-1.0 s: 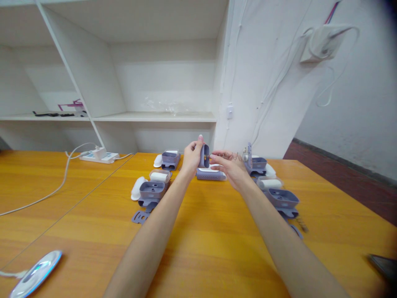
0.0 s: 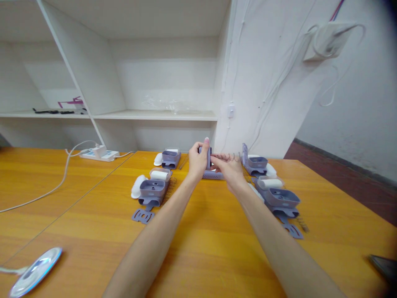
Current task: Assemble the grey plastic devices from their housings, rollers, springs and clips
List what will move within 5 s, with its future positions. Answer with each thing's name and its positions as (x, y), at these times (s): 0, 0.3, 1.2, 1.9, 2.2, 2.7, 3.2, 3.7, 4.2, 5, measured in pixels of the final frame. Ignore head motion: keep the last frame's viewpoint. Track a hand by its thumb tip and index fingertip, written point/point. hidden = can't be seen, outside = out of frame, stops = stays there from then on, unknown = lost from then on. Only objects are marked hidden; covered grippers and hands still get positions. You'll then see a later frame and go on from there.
grey oval end cap: (208, 158) (205, 154) (197, 161) (182, 160) (186, 158) (180, 154) (173, 152) (177, 153) (190, 154) (191, 159)
metal coil spring: (228, 156) (228, 156) (215, 153) (199, 155) (201, 156) (195, 157) (188, 154) (189, 156) hidden hidden
grey slotted plate: (244, 155) (246, 156) (232, 151) (212, 155) (212, 159) (207, 159) (201, 155) (201, 155) hidden hidden
grey housing with white brush: (213, 175) (213, 175) (213, 175) (213, 175) (207, 173) (210, 178) (214, 164) (212, 163) (208, 164) (211, 162)
left hand: (209, 140)/(210, 149) (200, 136)/(205, 145) (211, 148)/(201, 147) (192, 146)/(184, 147) (193, 145)/(186, 148) (185, 142)/(179, 147) (174, 139)/(171, 144) (182, 142)/(177, 146) (197, 145)/(192, 147) (199, 148)/(197, 150)
right hand: (210, 156)/(210, 158) (211, 154)/(212, 151) (212, 155)/(213, 155) (211, 180)/(219, 162) (212, 180)/(218, 169) (216, 186)/(219, 173) (218, 176)/(223, 153) (217, 174)/(219, 155) (213, 175)/(213, 156) (211, 176)/(214, 156)

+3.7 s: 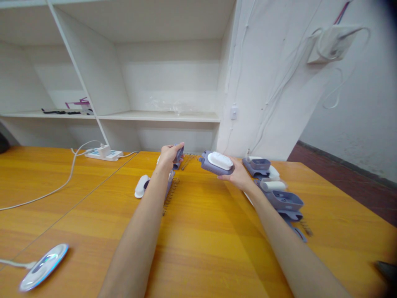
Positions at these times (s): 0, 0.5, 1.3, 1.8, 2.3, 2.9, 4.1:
grey oval end cap: (180, 154) (194, 155) (194, 159) (194, 159) (194, 156) (196, 158) (201, 158)
left hand: (185, 143)/(180, 147) (200, 146)/(195, 148) (202, 149)/(199, 151) (196, 148)/(198, 148) (201, 152)/(198, 145) (201, 145)/(201, 148) (208, 158)/(204, 155)

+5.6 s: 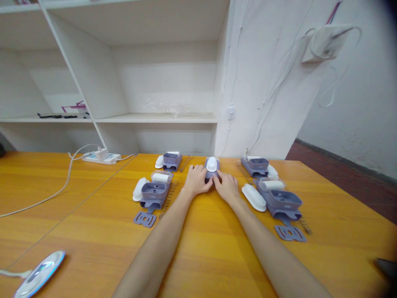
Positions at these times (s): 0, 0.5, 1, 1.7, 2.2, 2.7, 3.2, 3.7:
grey oval end cap: (285, 200) (285, 200) (285, 200) (285, 200) (285, 200) (285, 200) (283, 200) (255, 205)
left hand: (212, 178)/(206, 175) (211, 171)/(207, 166) (210, 169)/(206, 164) (206, 246)/(201, 248) stops
right hand: (215, 176)/(216, 171) (217, 170)/(217, 169) (214, 172)/(216, 168) (223, 255)/(208, 241) (223, 252)/(209, 244) (250, 215)/(244, 198) (273, 198)/(286, 181) (252, 210)/(256, 188)

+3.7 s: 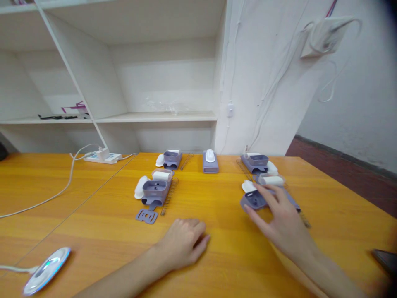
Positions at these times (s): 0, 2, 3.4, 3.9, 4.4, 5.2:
grey oval end cap: (254, 200) (234, 222) (199, 192) (199, 191) (199, 192) (196, 187)
white roller: (273, 180) (206, 199) (195, 181) (197, 180) (197, 180) (200, 176)
clear plastic cover: hidden (207, 200) (196, 181) (199, 178) stops
grey plastic housing: (287, 198) (272, 192) (276, 195) (274, 194) (273, 190) (218, 198)
left hand: (206, 238)/(201, 240) (204, 219)/(207, 207) (200, 190)/(198, 183) (200, 195)/(200, 185) (200, 196)/(201, 185) (197, 178)/(198, 180)
right hand: (251, 205)/(256, 183) (266, 186)/(267, 177) (207, 198)/(201, 194) (266, 184)/(271, 179) (265, 182)/(271, 176) (218, 201)/(212, 185)

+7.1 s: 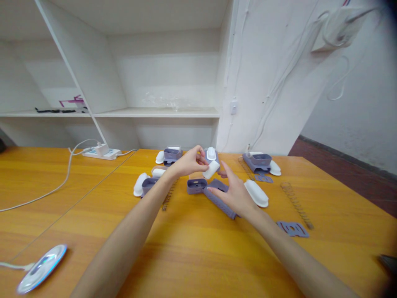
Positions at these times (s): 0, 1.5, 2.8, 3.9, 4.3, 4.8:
white roller: (211, 170) (251, 172) (223, 179) (220, 177) stops
grey plastic housing: (221, 199) (216, 179) (209, 168) (206, 166) stops
left hand: (208, 169)/(205, 158) (230, 182)/(215, 164) (207, 163)/(200, 156) (204, 161)/(199, 156) stops
right hand: (211, 188)/(219, 163) (253, 164)/(250, 164) (226, 172)/(225, 175) (211, 182)/(215, 172) (213, 180)/(218, 170) (212, 180)/(222, 166)

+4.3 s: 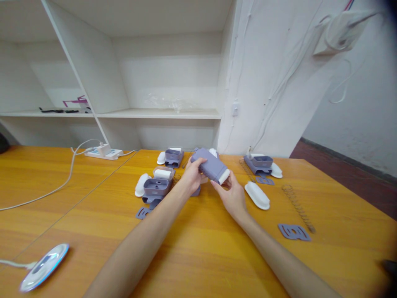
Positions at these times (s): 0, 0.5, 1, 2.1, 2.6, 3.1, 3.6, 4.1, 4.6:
white roller: (224, 176) (223, 176) (218, 166) (211, 163) (214, 166) (218, 169) (220, 173) stops
clear plastic cover: hidden hidden (201, 178) (207, 180) (210, 181) (217, 178) (221, 176) stops
grey plastic housing: (209, 165) (208, 165) (203, 158) (198, 159) (200, 163) (204, 163) stops
left hand: (206, 160)/(201, 155) (206, 160)/(202, 156) (197, 153)/(198, 150) (193, 154)/(192, 151) (194, 158)/(194, 155) (199, 160)/(198, 156) (202, 161)/(200, 156) stops
right hand: (214, 182)/(220, 171) (213, 182)/(223, 168) (223, 184)/(223, 176) (212, 189)/(212, 187) (210, 186)/(213, 178) (223, 176)/(226, 168) (228, 172)/(230, 169) (230, 173)/(230, 170) (227, 174)/(228, 171)

